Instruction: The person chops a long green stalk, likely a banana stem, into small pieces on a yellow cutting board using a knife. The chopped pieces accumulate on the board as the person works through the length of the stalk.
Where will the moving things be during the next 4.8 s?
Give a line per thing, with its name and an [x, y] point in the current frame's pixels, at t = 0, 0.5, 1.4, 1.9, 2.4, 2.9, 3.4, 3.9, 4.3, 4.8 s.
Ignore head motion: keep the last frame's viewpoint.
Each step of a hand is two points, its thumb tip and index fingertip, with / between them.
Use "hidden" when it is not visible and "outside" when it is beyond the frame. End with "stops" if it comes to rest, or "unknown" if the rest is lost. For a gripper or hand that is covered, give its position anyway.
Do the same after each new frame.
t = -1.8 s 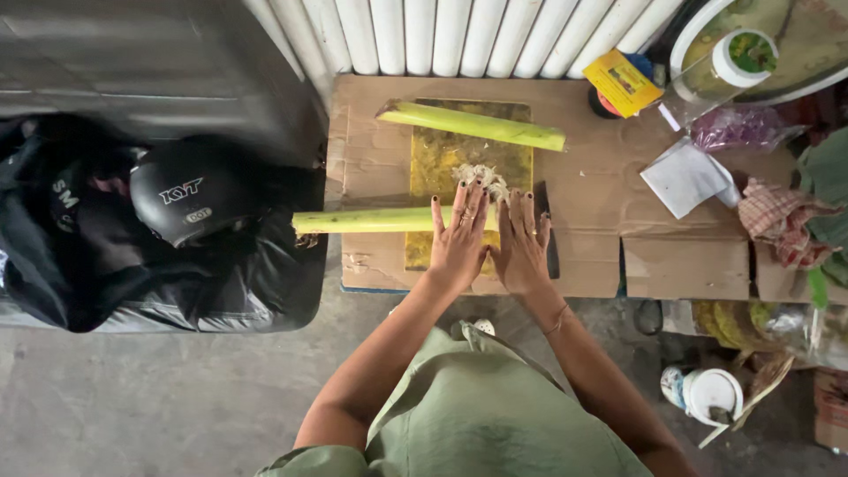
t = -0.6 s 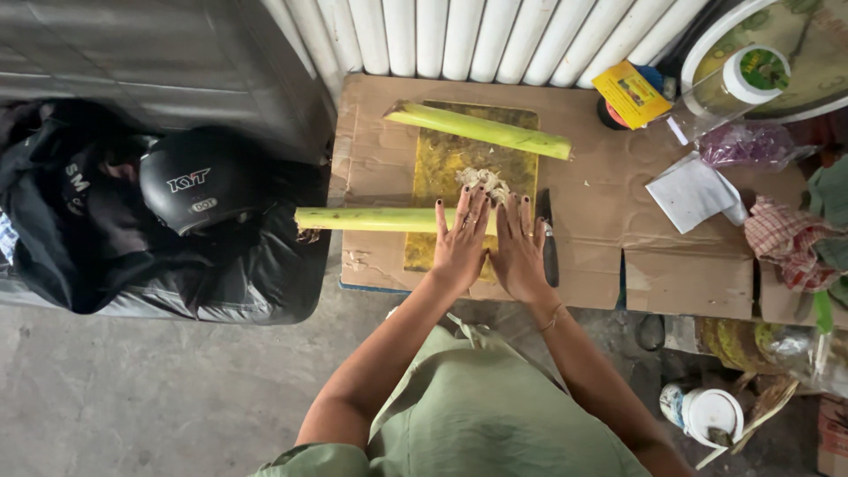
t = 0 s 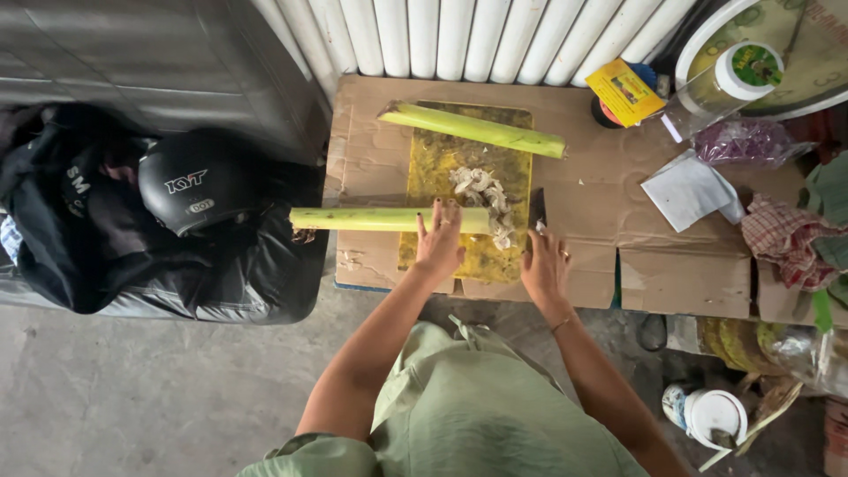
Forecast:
long green banana stalk: [391, 219] [383, 235] [374, 265] [363, 264] [364, 257] stops
black-handled knife: [541, 228] [540, 229] [485, 241] [483, 229] [473, 238] [473, 239] [474, 236] [467, 223] [469, 229] [474, 232]
left hand: [459, 251]/[456, 205] [448, 241]/[451, 210] [458, 237]/[456, 206] [458, 248]/[452, 219] [453, 248]/[452, 223] [455, 236]/[456, 224] stops
right hand: [525, 255]/[530, 230] [537, 255]/[547, 227] [495, 267]/[498, 241] [493, 249]/[499, 230] [485, 260]/[489, 244] [486, 265]/[490, 255] [487, 263]/[493, 258] [476, 246]/[484, 243] [479, 250]/[486, 245] [484, 252]/[490, 247]

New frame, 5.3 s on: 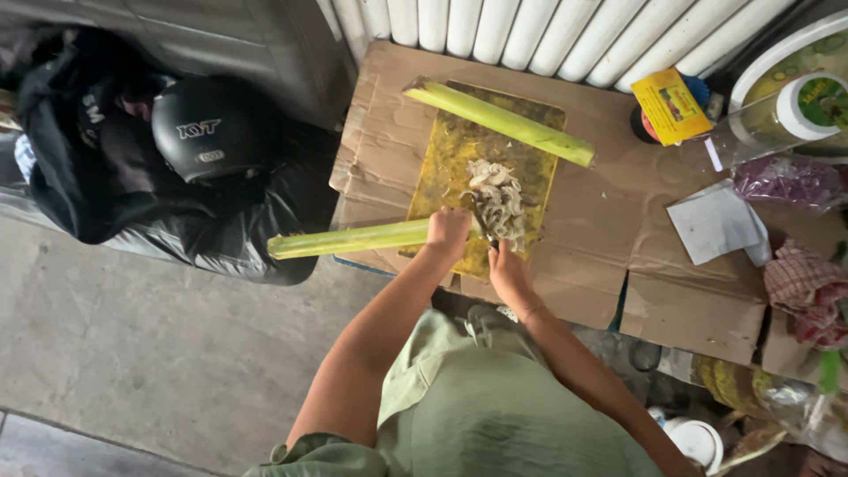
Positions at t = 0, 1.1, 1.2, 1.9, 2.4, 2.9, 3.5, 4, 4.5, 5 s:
right hand: [490, 247]/[496, 245] [484, 249]/[492, 243] [485, 253]/[492, 245] [486, 253]/[494, 249] [488, 252]/[495, 248] [493, 268]/[500, 268] [486, 256]/[492, 253] [486, 253]/[494, 248] [499, 266]/[490, 273] [496, 267]/[500, 266]

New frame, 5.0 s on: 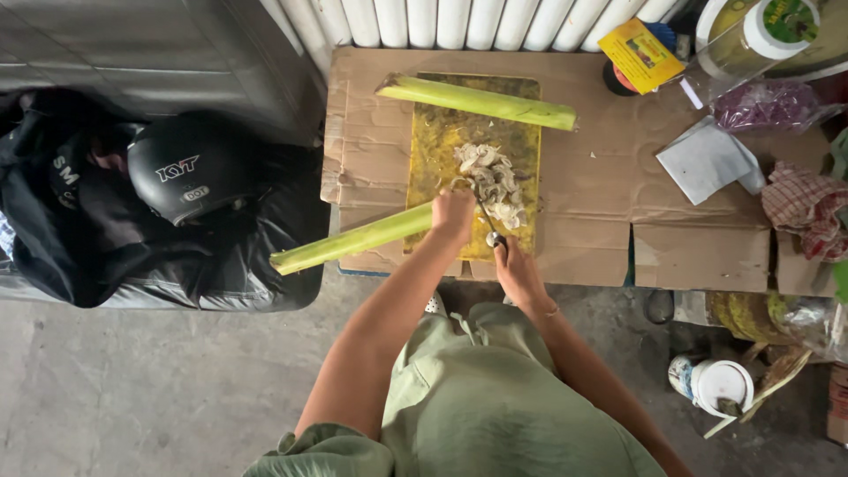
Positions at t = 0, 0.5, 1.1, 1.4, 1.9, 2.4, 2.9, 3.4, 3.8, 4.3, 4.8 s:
black-handled knife: [490, 227] [490, 228] [488, 220] [491, 226] [488, 219] [490, 232] [496, 236] [510, 235] [518, 237] [491, 222] [482, 211]
left hand: [460, 224]/[462, 203] [463, 209]/[462, 199] [462, 221]/[464, 199] [462, 223]/[464, 197] [463, 215]/[464, 196] [460, 212]/[465, 205] stops
right hand: [499, 245]/[504, 244] [498, 246]/[504, 242] [492, 234]/[499, 230] [497, 242]/[504, 237] [492, 235]/[497, 233] [495, 247]/[500, 245] [505, 262]/[513, 260] [524, 262]/[531, 256] [533, 258]/[538, 246] [502, 246]/[507, 231] [483, 232]/[493, 222]

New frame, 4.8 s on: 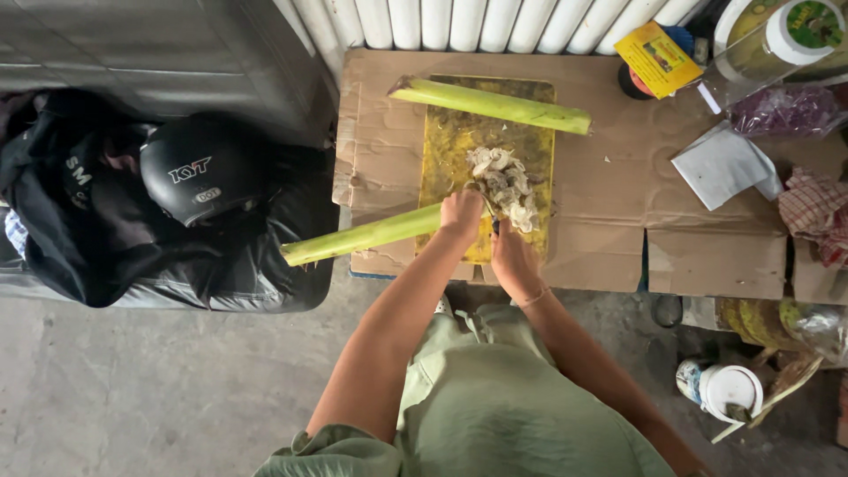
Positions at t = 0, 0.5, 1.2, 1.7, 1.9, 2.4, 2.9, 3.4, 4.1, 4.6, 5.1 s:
black-handled knife: [492, 215] [495, 221] [494, 220] [496, 234] [494, 225] [499, 224] [494, 220] [496, 227] [491, 210] [491, 214] [501, 221]
right hand: [492, 236]/[502, 226] [500, 244]/[506, 232] [500, 240]/[504, 231] [503, 261]/[509, 246] [496, 244]/[504, 235] [508, 251]/[515, 241] [498, 242]/[507, 235] [503, 251]/[511, 242] [494, 230]/[503, 228] [495, 238]/[503, 229] [510, 245]/[518, 240]

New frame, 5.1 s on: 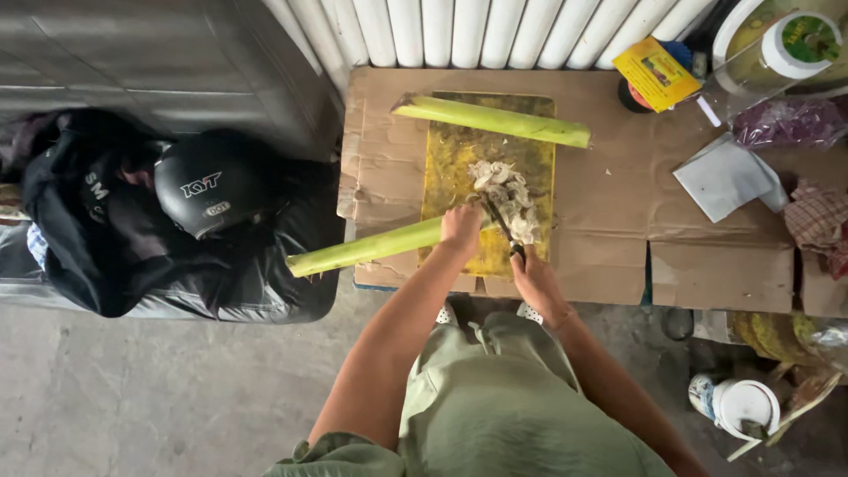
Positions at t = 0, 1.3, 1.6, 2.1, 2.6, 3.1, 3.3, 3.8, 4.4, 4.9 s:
right hand: [515, 256]/[523, 251] [497, 244]/[504, 231] [496, 244]/[503, 232] [498, 254]/[507, 238] [501, 262]/[511, 250] [517, 263]/[525, 250] [504, 259]/[512, 254] [500, 262]/[509, 248] [496, 251]/[505, 240] [498, 260]/[508, 244]

